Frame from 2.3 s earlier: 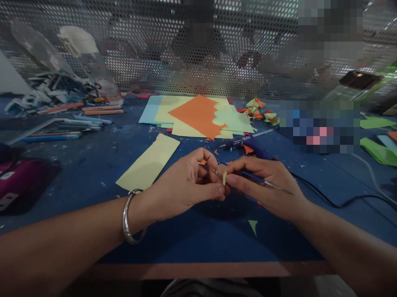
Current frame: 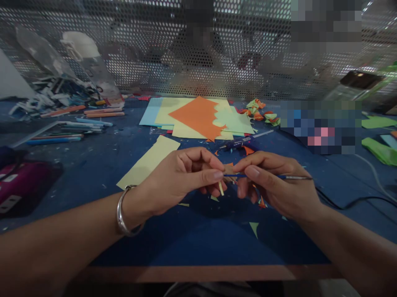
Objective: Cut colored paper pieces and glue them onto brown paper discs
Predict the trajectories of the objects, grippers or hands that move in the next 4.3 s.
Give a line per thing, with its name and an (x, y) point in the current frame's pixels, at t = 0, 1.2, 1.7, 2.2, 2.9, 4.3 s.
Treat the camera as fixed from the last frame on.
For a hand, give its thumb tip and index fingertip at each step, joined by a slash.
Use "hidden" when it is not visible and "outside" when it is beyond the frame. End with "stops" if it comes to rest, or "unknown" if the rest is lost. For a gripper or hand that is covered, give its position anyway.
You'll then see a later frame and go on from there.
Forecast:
thin blue paintbrush: (261, 176) (261, 178) (263, 177) (267, 164) (259, 169) (263, 173)
small rolled yellow-green and orange paper piece: (221, 186) (223, 188) (224, 183) (233, 171) (230, 173) (231, 175)
left hand: (231, 173)/(224, 173) (232, 182)/(229, 169) (229, 167)/(228, 161) (240, 165)/(235, 156) (234, 178)/(224, 172) (229, 179)/(218, 172)
right hand: (246, 167)/(237, 171) (241, 174)/(247, 185) (243, 174)/(247, 184) (253, 164)/(258, 172) (243, 170)/(248, 179) (241, 175)/(250, 184)

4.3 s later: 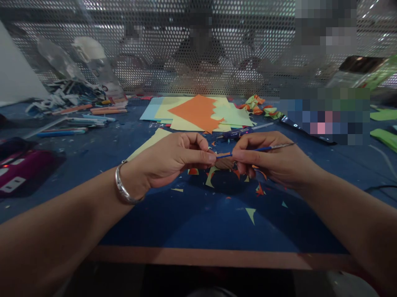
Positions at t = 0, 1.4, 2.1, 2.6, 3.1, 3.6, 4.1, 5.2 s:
thin blue paintbrush: (254, 150) (251, 149) (264, 141) (262, 145) (260, 149) (262, 153) (276, 147) (246, 171)
small rolled yellow-green and orange paper piece: (222, 155) (213, 157) (206, 146) (204, 143) (206, 144) (208, 146) (210, 147) (209, 141)
left hand: (221, 160)/(210, 153) (216, 160)/(213, 154) (208, 141)/(205, 138) (207, 145)/(205, 138) (212, 163)/(209, 161) (209, 157)/(207, 159) (212, 151)/(211, 150) (211, 142)/(211, 139)
right hand: (231, 153)/(243, 164) (231, 151)/(242, 163) (244, 142)/(253, 154) (244, 145)/(253, 155) (243, 151)/(253, 160) (244, 153)/(257, 163) (251, 145)/(259, 158) (233, 157)/(227, 162)

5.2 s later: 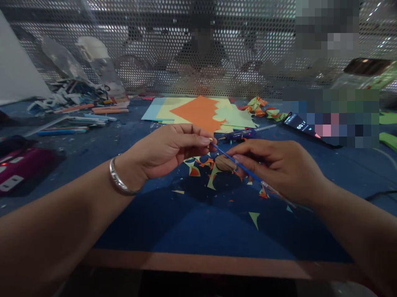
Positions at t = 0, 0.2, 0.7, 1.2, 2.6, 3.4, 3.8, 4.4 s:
thin blue paintbrush: (249, 173) (231, 169) (269, 124) (287, 122) (281, 132) (245, 169) (233, 174) (233, 174)
small rolled yellow-green and orange paper piece: (211, 141) (212, 144) (215, 146) (220, 151) (218, 153) (213, 147) (216, 153) (223, 161)
left hand: (213, 143)/(214, 139) (214, 144)/(215, 141) (217, 148)/(218, 142) (221, 152)/(219, 144) (225, 156)/(218, 147) (218, 146)/(210, 137) (224, 154)/(217, 144) (230, 164)/(221, 150)
right hand: (236, 159)/(230, 164) (228, 165)/(235, 179) (258, 132)/(259, 142) (265, 131)/(263, 135) (253, 142)/(253, 146) (236, 162)/(260, 173) (234, 156)/(232, 159) (232, 161)/(227, 164)

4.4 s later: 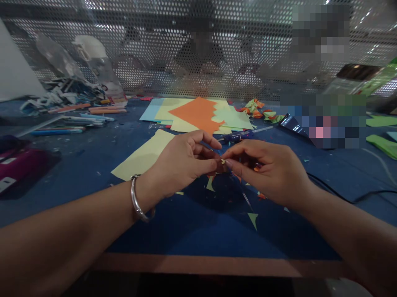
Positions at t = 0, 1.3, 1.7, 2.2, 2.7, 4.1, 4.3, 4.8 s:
left hand: (230, 165)/(221, 151) (227, 167)/(220, 156) (227, 165)/(220, 155) (227, 166)/(220, 155) (227, 166)/(221, 153) (227, 172)/(222, 148) (229, 171)/(223, 147) (229, 168)/(220, 142)
right hand: (232, 162)/(227, 166) (232, 166)/(225, 167) (233, 167)/(228, 166) (232, 168)/(228, 167) (232, 166)/(230, 170) (234, 170)/(228, 170) (234, 169)/(230, 171) (231, 165)/(228, 166)

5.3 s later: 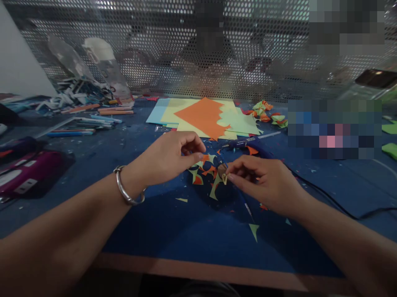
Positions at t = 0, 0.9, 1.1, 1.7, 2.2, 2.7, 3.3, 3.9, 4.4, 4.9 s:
green and orange folded paper flower: (196, 177) (195, 175) (204, 171) (225, 171) (227, 169) (225, 180) (231, 169) (230, 172) stops
left hand: (209, 156)/(205, 156) (195, 178)/(211, 162) (204, 175)/(217, 158) (218, 178)/(237, 165) (229, 169)/(227, 145) (218, 163)/(215, 162) (241, 178)/(234, 166) (237, 179)/(239, 165) (231, 179)/(241, 162) (227, 176)/(239, 165)
right hand: (233, 177)/(231, 180) (235, 183)/(230, 184) (237, 177)/(230, 179) (231, 174)/(234, 180) (238, 173)/(238, 179) (238, 179)/(241, 186) (243, 168)/(244, 175) (244, 168)/(242, 175) (244, 170)/(243, 177) (243, 172)/(242, 179)

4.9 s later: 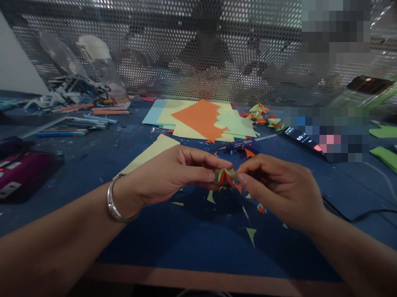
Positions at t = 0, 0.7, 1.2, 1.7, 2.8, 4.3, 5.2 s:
green and orange folded paper flower: (226, 177) (223, 174) (221, 173) (221, 175) (222, 179) (225, 182) (220, 203)
left hand: (224, 179)/(237, 168) (226, 170)/(231, 167) (223, 171)/(228, 171) (220, 172)/(227, 175) (219, 175)/(223, 179) (227, 181)/(224, 179) (221, 197)/(223, 184)
right hand: (241, 175)/(240, 182) (232, 186)/(235, 188) (233, 181)/(233, 185) (231, 182)/(231, 187) (236, 182)/(231, 186) (236, 182)/(230, 187) (230, 201)/(220, 194)

